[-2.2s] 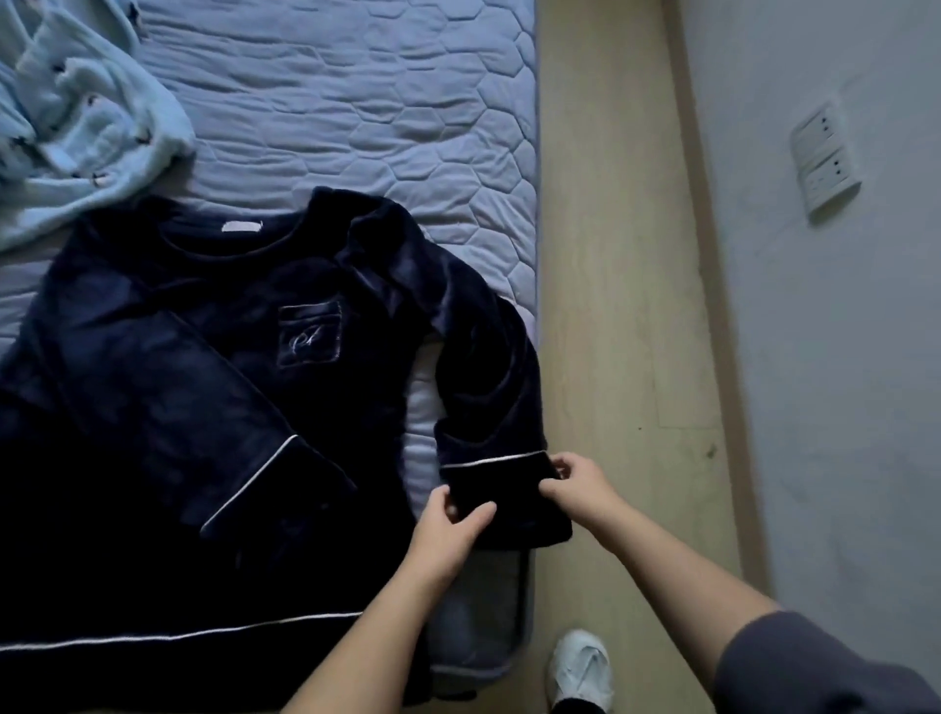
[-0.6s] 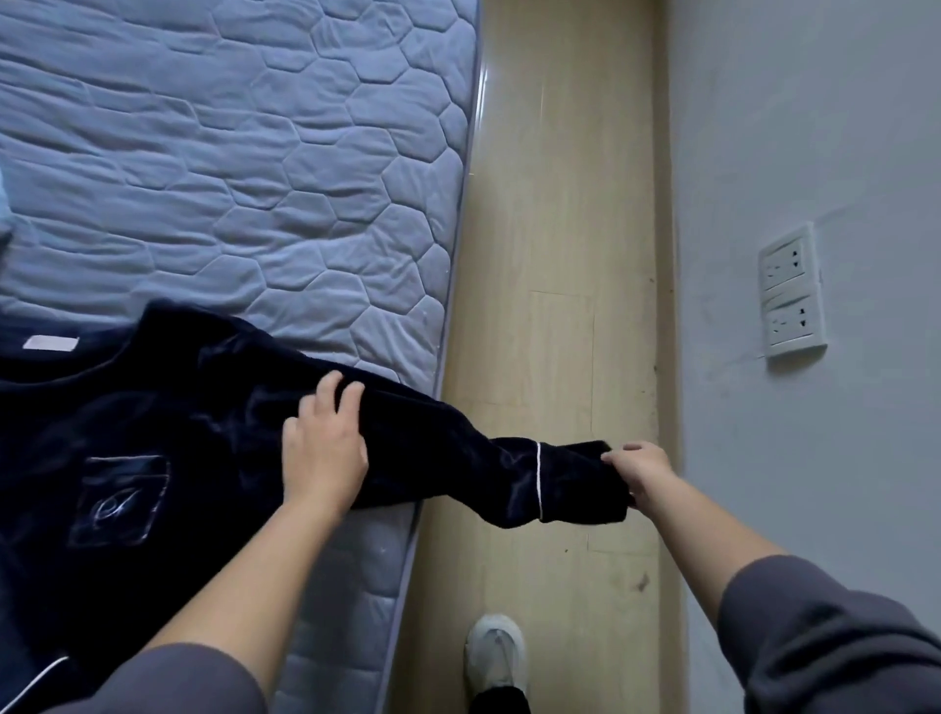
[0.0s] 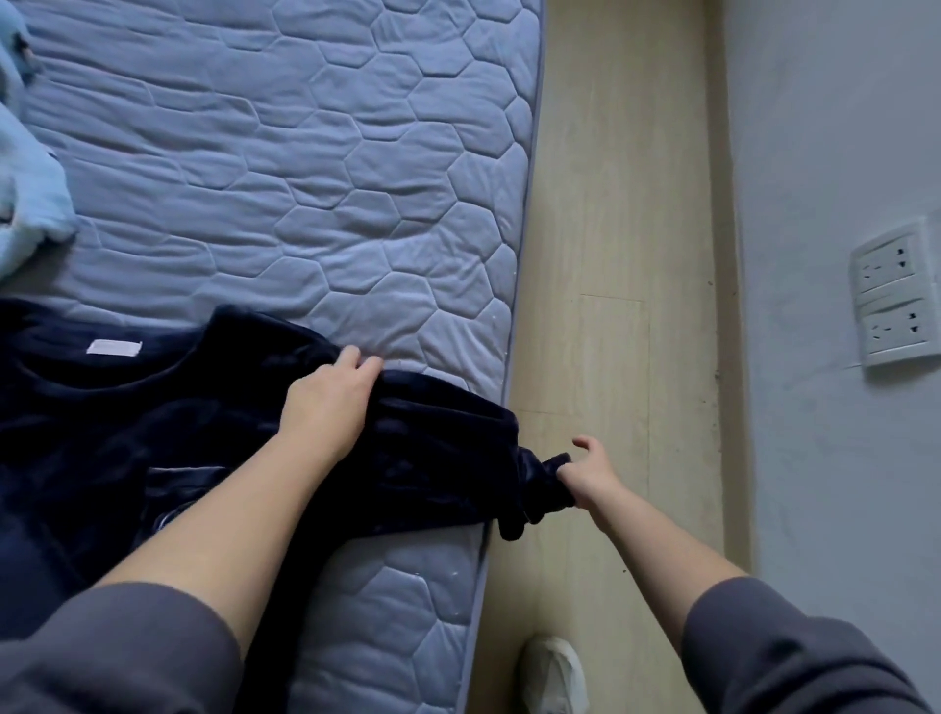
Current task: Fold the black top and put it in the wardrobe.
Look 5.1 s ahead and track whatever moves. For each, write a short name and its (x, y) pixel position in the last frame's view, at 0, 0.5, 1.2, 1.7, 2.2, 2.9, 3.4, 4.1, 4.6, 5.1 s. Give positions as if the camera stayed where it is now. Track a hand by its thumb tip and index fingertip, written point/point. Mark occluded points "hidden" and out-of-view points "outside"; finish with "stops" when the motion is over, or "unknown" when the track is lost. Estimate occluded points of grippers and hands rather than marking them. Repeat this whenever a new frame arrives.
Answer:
black velvet top: (132, 493) (357, 467) (428, 457) (458, 452) (396, 453) (347, 454) (285, 430) outside hidden outside
left hand: (354, 382)/(373, 355) (433, 377)/(430, 369) (487, 365)/(494, 360) (521, 376)/(504, 370) (430, 366)/(427, 356) (359, 327)/(325, 310) (417, 352)/(374, 311) (434, 623)/(547, 610) unknown
right hand: (562, 473)/(569, 442) (764, 433)/(751, 435) (724, 455)/(713, 407) (760, 364)/(743, 383) (757, 398)/(752, 396) (753, 413)/(743, 416) (742, 417)/(730, 429) (613, 633)/(554, 622) unknown

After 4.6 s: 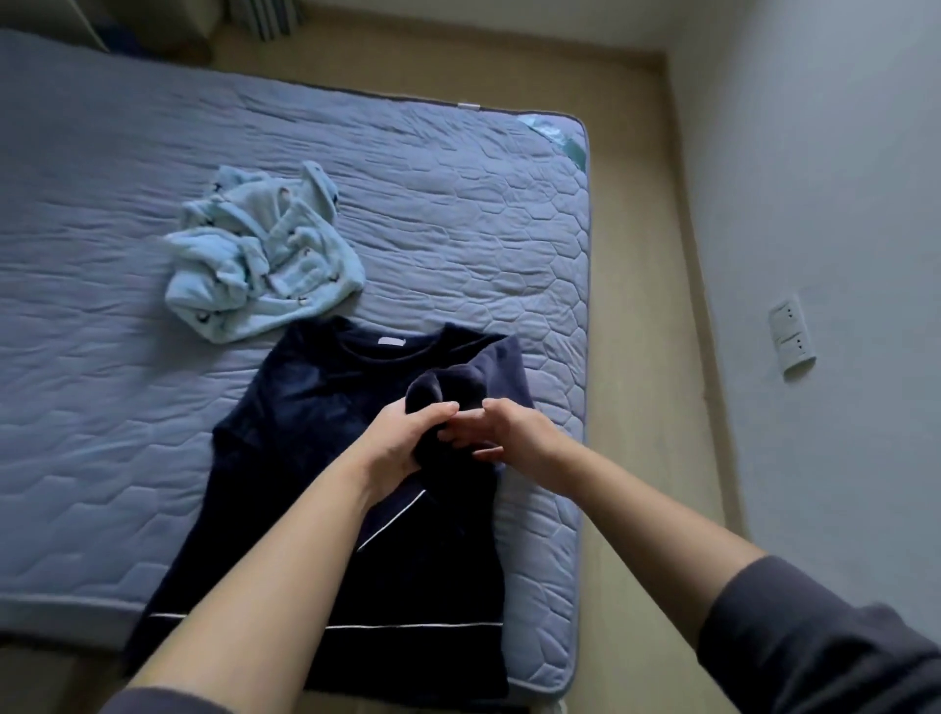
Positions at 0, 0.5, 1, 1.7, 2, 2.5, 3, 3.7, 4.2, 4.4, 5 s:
black velvet top: (375, 515) (328, 500) (370, 495) (362, 489) (363, 474) (374, 481) (361, 487) stops
left hand: (455, 405)/(462, 407) (186, 475)/(206, 469) (170, 585)/(174, 582) (343, 430)/(336, 410) (383, 403)/(374, 397) (402, 395)/(392, 379) (478, 437)/(477, 444) (493, 442)/(501, 455) (459, 424)/(460, 437) (416, 448)/(391, 417) (324, 477)/(295, 444)
right hand: (485, 405)/(440, 418) (313, 485)/(301, 507) (275, 570)/(283, 576) (423, 383)/(416, 367) (407, 358)/(403, 345) (465, 344)/(462, 344) (470, 344)/(459, 339) (482, 348)/(488, 342) (482, 386)/(473, 355) (450, 422)/(439, 392) (407, 474)/(419, 443)

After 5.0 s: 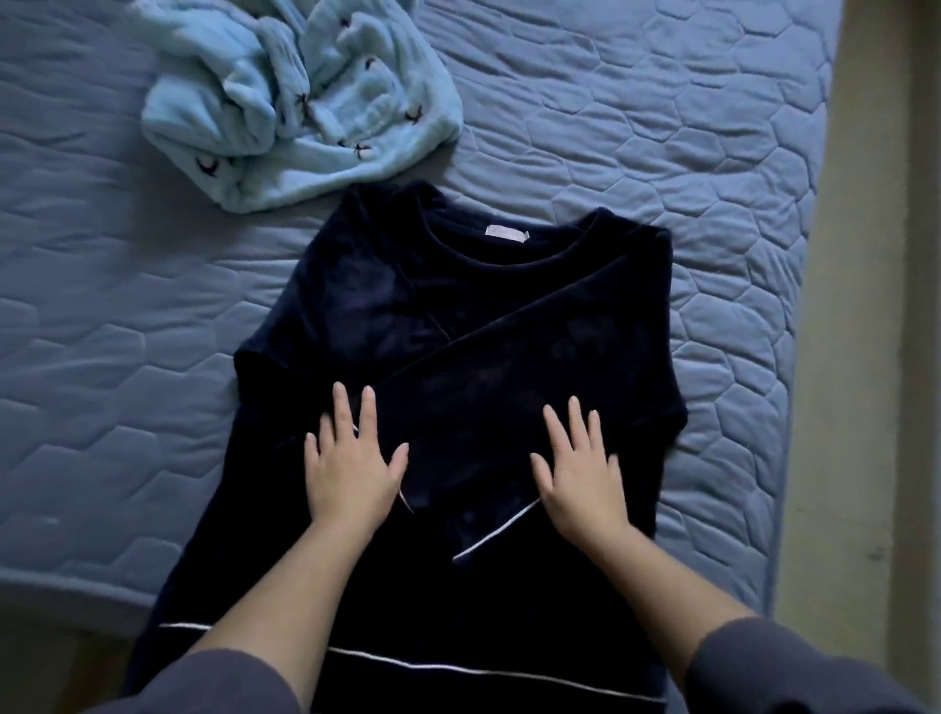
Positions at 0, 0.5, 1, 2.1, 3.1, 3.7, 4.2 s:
black velvet top: (456, 456) (453, 470) (430, 500) (432, 479) (441, 468) (431, 469) (431, 469)
left hand: (404, 443)/(360, 388) (300, 488)/(271, 478) (357, 428)/(375, 378) (320, 388)/(320, 379) (292, 375)/(296, 374) (313, 366)/(296, 328) (320, 399)/(305, 346)
right hand: (531, 452)/(548, 404) (598, 568)/(601, 556) (437, 476)/(444, 414) (497, 429)/(476, 468) (543, 503)/(585, 489) (548, 514)/(581, 475) (511, 510)/(551, 466)

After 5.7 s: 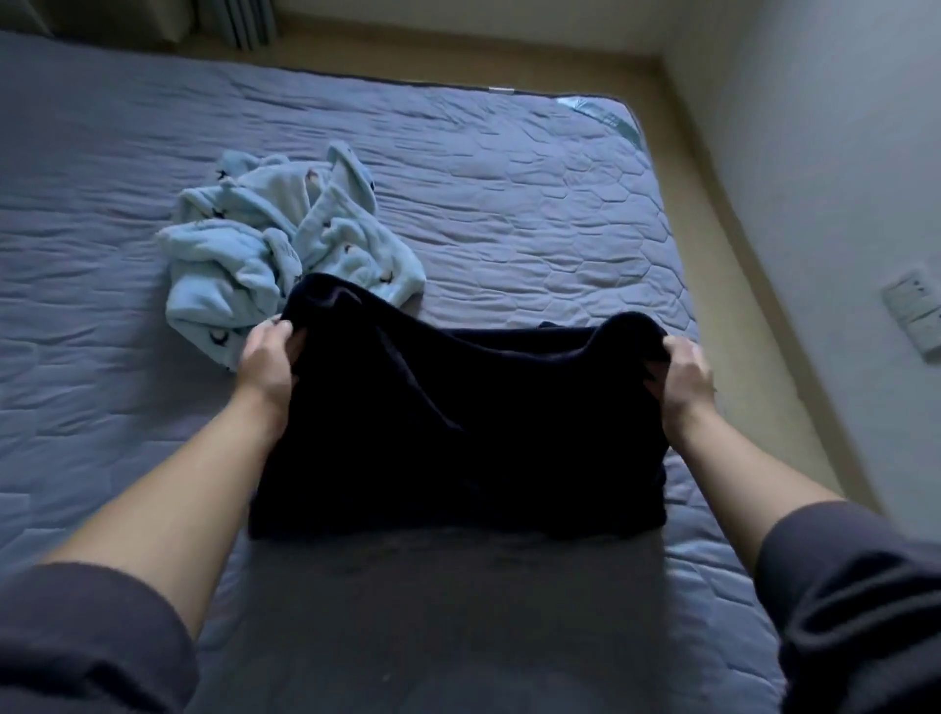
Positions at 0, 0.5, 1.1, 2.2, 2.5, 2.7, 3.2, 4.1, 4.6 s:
black velvet top: (468, 427) (466, 426) (466, 436) (472, 425) (473, 470) (480, 554) (478, 579) stops
left hand: (292, 321)/(298, 313) (385, 409)/(373, 390) (362, 353)/(359, 330) (343, 459)/(315, 473) (322, 549)/(289, 555) (300, 661)/(268, 651) (310, 652)/(256, 599) (421, 522)/(413, 476) (309, 637)/(252, 602)
right hand: (657, 338)/(649, 336) (560, 404)/(560, 385) (591, 341)/(603, 339) (603, 433)/(645, 433) (631, 506)/(646, 506) (660, 611)/(676, 607) (670, 622)/(714, 565) (515, 526)/(511, 483) (560, 556)/(557, 498)

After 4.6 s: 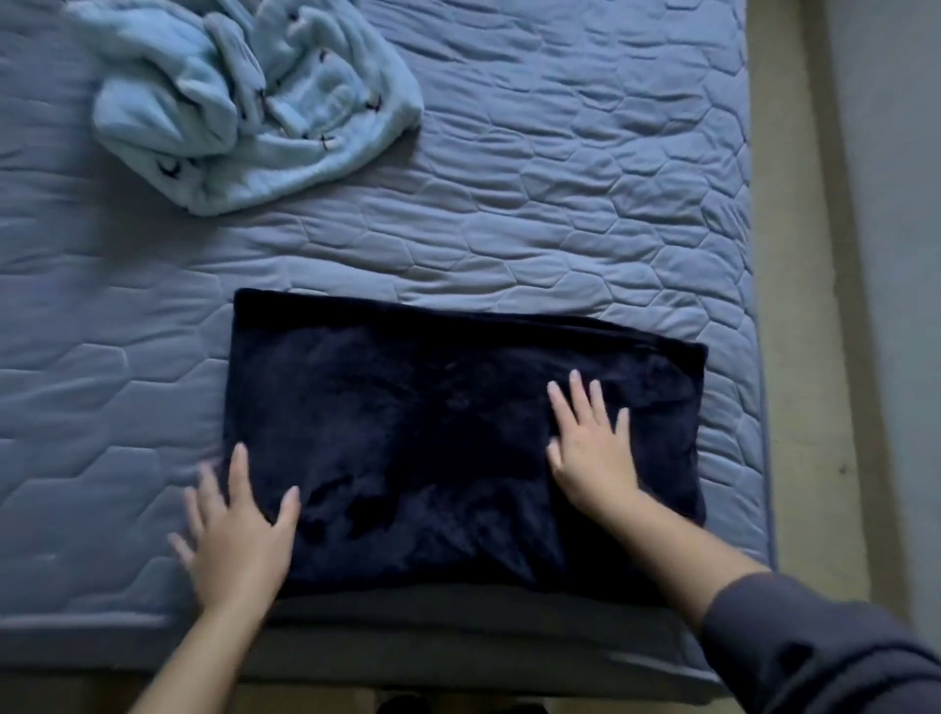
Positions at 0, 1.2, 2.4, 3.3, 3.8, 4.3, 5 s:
black velvet top: (463, 449) (458, 467) (524, 393) (526, 413) (511, 404) (511, 404) (515, 480)
left hand: (293, 490)/(234, 456) (411, 513)/(428, 494) (450, 547)/(433, 469) (416, 361)/(415, 361) (458, 408)/(444, 356) (455, 377)/(429, 325) (355, 448)/(368, 458)
right hand: (549, 434)/(554, 378) (455, 400)/(487, 399) (608, 510)/(612, 481) (652, 385)/(654, 353) (537, 403)/(541, 339) (510, 396)/(517, 347) (673, 449)/(632, 458)

